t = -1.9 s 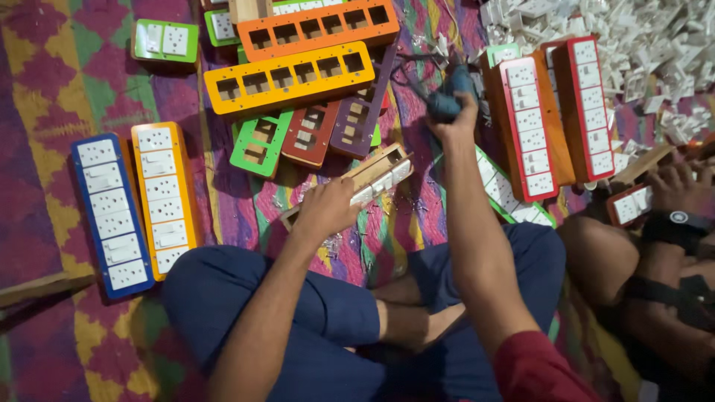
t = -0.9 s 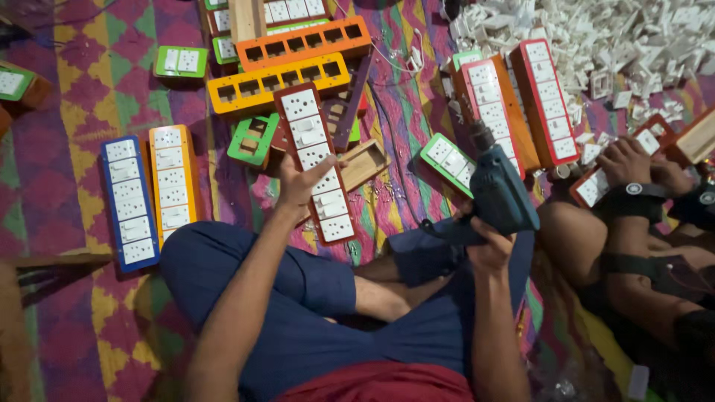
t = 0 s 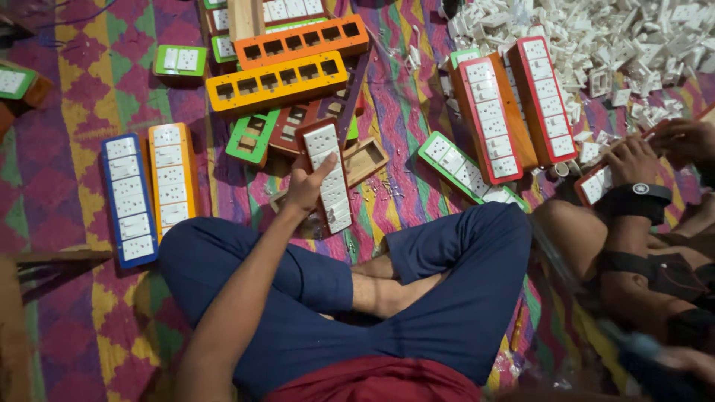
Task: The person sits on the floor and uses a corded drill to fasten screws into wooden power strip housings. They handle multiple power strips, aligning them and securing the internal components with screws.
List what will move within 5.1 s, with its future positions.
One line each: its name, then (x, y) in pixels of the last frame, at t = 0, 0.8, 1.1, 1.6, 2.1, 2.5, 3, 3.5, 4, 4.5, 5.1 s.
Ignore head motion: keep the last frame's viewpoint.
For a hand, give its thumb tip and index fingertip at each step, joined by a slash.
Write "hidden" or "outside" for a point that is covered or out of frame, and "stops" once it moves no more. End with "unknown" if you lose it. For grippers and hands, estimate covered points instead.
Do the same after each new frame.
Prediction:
blue corded electric drill: (642, 352) (410, 226) (406, 225) (405, 223) (398, 230) (410, 234) (391, 238) (393, 236) (391, 232) (392, 237) (389, 244)
dark red power strip with white sockets: (327, 178) (329, 188) (330, 188) (330, 189) (332, 191) (340, 191) (339, 188) (342, 188) (344, 188) (347, 193) (345, 197)
left hand: (332, 158)/(334, 152) (298, 148)/(332, 144) (301, 149)/(334, 145) (303, 151)/(335, 149) (310, 161)/(336, 157) (308, 156)/(350, 156) (312, 157)/(319, 152) (309, 161)/(325, 157) (311, 168)/(326, 156) (306, 166)/(327, 174) (302, 163)/(326, 174)
right hand: (612, 151)/(642, 112) (405, 261)/(411, 241) (402, 258)/(402, 239) (402, 257)/(399, 237) (396, 264)/(414, 222) (403, 265)/(425, 223) (389, 277)/(405, 230) (389, 274)/(409, 230) (387, 269)/(412, 226) (385, 278)/(414, 230) (381, 279)/(403, 229)

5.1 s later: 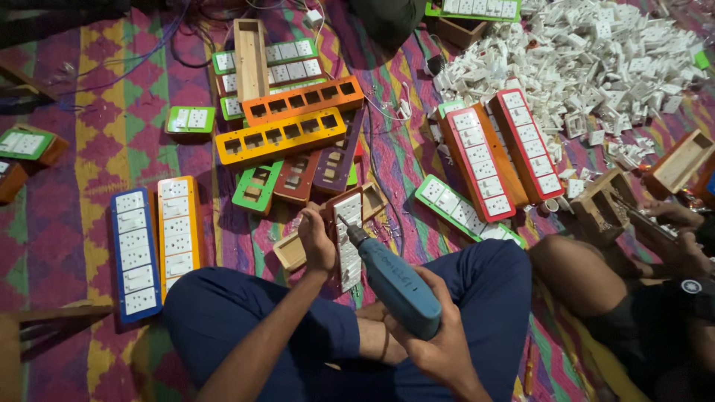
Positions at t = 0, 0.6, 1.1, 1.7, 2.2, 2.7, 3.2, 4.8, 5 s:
blue corded electric drill: (397, 285) (400, 277) (463, 258) (442, 266) (431, 270) (434, 264) stops
dark red power strip with white sockets: (347, 240) (341, 241) (323, 238) (315, 239) (311, 236) (318, 263) (324, 271) (301, 269) (310, 261)
left hand: (306, 209)/(328, 219) (309, 204)/(320, 214) (315, 193)/(320, 190) (301, 192)/(308, 188) (292, 195)/(297, 184) (421, 343)/(425, 337) (407, 346)/(410, 342) (450, 344)/(453, 341) (431, 304)/(435, 303)
right hand: (388, 322)/(408, 270) (400, 320)/(410, 268) (455, 277)/(439, 265) (429, 269)/(432, 258) (436, 283)/(446, 274) outside outside (562, 292)/(581, 270) (517, 283)/(536, 267)

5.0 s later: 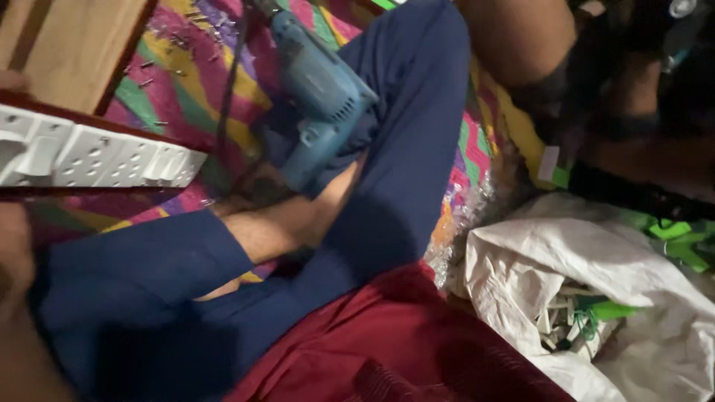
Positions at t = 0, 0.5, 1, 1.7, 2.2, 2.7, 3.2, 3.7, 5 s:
blue corded electric drill: (318, 87) (318, 87) (318, 87) (313, 85) (306, 75) (375, 160) (287, 197) (280, 204) (243, 194)
dark red power strip with white sockets: (78, 154) (13, 150) (13, 148) (37, 135) (72, 125) (59, 105) (66, 119) (59, 118) (12, 95)
left hand: (329, 142)/(332, 130) outside outside outside outside/(1, 61) outside outside outside outside
right hand: (441, 67)/(470, 33) outside outside (320, 102)/(360, 95) (298, 75)/(322, 53) (375, 179)/(423, 84) (313, 199)/(340, 95) (314, 201)/(335, 96) (283, 176)/(308, 105)

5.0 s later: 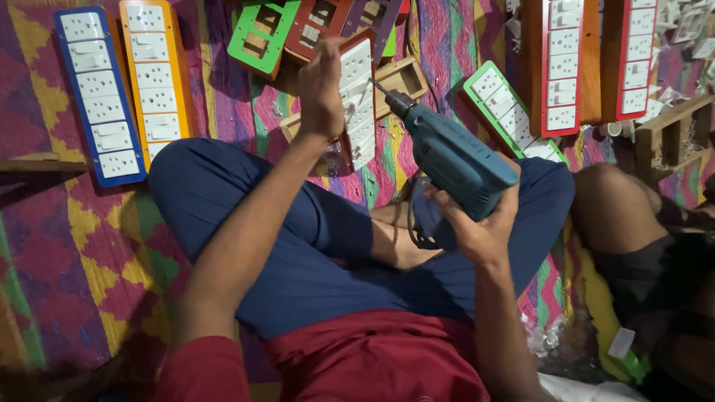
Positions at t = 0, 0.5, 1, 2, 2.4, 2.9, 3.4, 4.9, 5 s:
blue corded electric drill: (456, 162) (428, 176) (421, 172) (416, 173) (417, 175) (416, 176) (439, 173) (433, 182) (424, 181)
dark red power strip with white sockets: (356, 103) (341, 101) stops
left hand: (326, 48)/(349, 68) (304, 35)/(319, 60) (307, 36)/(319, 75) (309, 40)/(322, 78) (318, 47)/(322, 67) (320, 39)/(337, 57) (324, 40)/(342, 37) (317, 37)/(328, 56) (315, 39)/(323, 59)
right hand: (440, 194)/(479, 161) (420, 214)/(456, 174) (411, 209)/(446, 171) (407, 213)/(449, 168) (405, 215)/(450, 170) (406, 218)/(449, 174) (425, 208)/(462, 178) (422, 219)/(459, 183) (414, 221)/(451, 183)

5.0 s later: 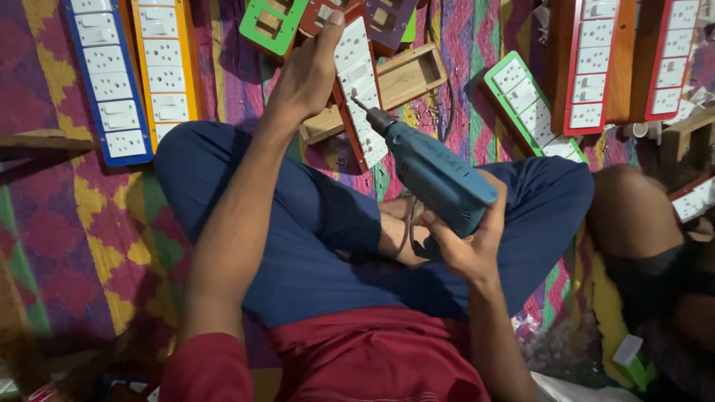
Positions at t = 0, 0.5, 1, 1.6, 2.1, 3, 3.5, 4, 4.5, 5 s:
blue corded electric drill: (438, 176) (430, 174) (425, 173) (429, 173) (429, 177) (459, 170) (461, 169) (453, 177) (440, 178) (438, 177)
left hand: (332, 20)/(339, 42) (331, 21)/(340, 45) (337, 19)/(348, 29) (343, 19)/(351, 24) (342, 24)/(349, 33) (360, 35)/(374, 55) (364, 38)/(381, 52) (383, 58)/(379, 56) (371, 58)/(360, 72) (376, 63)/(362, 75)
right hand: (425, 217)/(466, 180) (418, 213)/(460, 173) (416, 213)/(458, 170) (418, 213)/(463, 171) (418, 217)/(462, 174) (444, 198)/(483, 171) (443, 198)/(483, 169) (440, 210)/(481, 174) (429, 211)/(465, 175) (430, 211)/(464, 174)

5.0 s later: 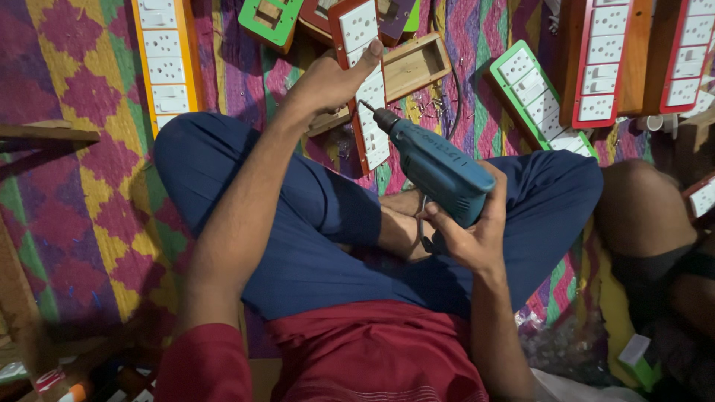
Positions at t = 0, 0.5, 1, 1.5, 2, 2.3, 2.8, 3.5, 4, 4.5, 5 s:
blue corded electric drill: (439, 171) (438, 170) (429, 170) (433, 171) (434, 172) (434, 172) (439, 175) (466, 165) stops
dark red power strip with white sockets: (365, 86) (366, 87) (366, 87) (367, 87) (368, 87) (371, 73) (368, 68) (379, 60) stops
left hand: (377, 53)/(365, 66) (378, 48)/(368, 60) (376, 46)/(368, 62) (380, 48)/(369, 64) (383, 52)/(367, 70) (383, 46)/(375, 47) (386, 47)/(381, 43) (395, 57)/(397, 57) (396, 58)/(396, 67) stops
right hand: (430, 206)/(466, 168) (429, 204)/(464, 168) (417, 206)/(461, 166) (419, 206)/(463, 165) (421, 207)/(463, 168) (416, 210)/(466, 170) (424, 212)/(468, 175) (450, 192)/(488, 167) stops

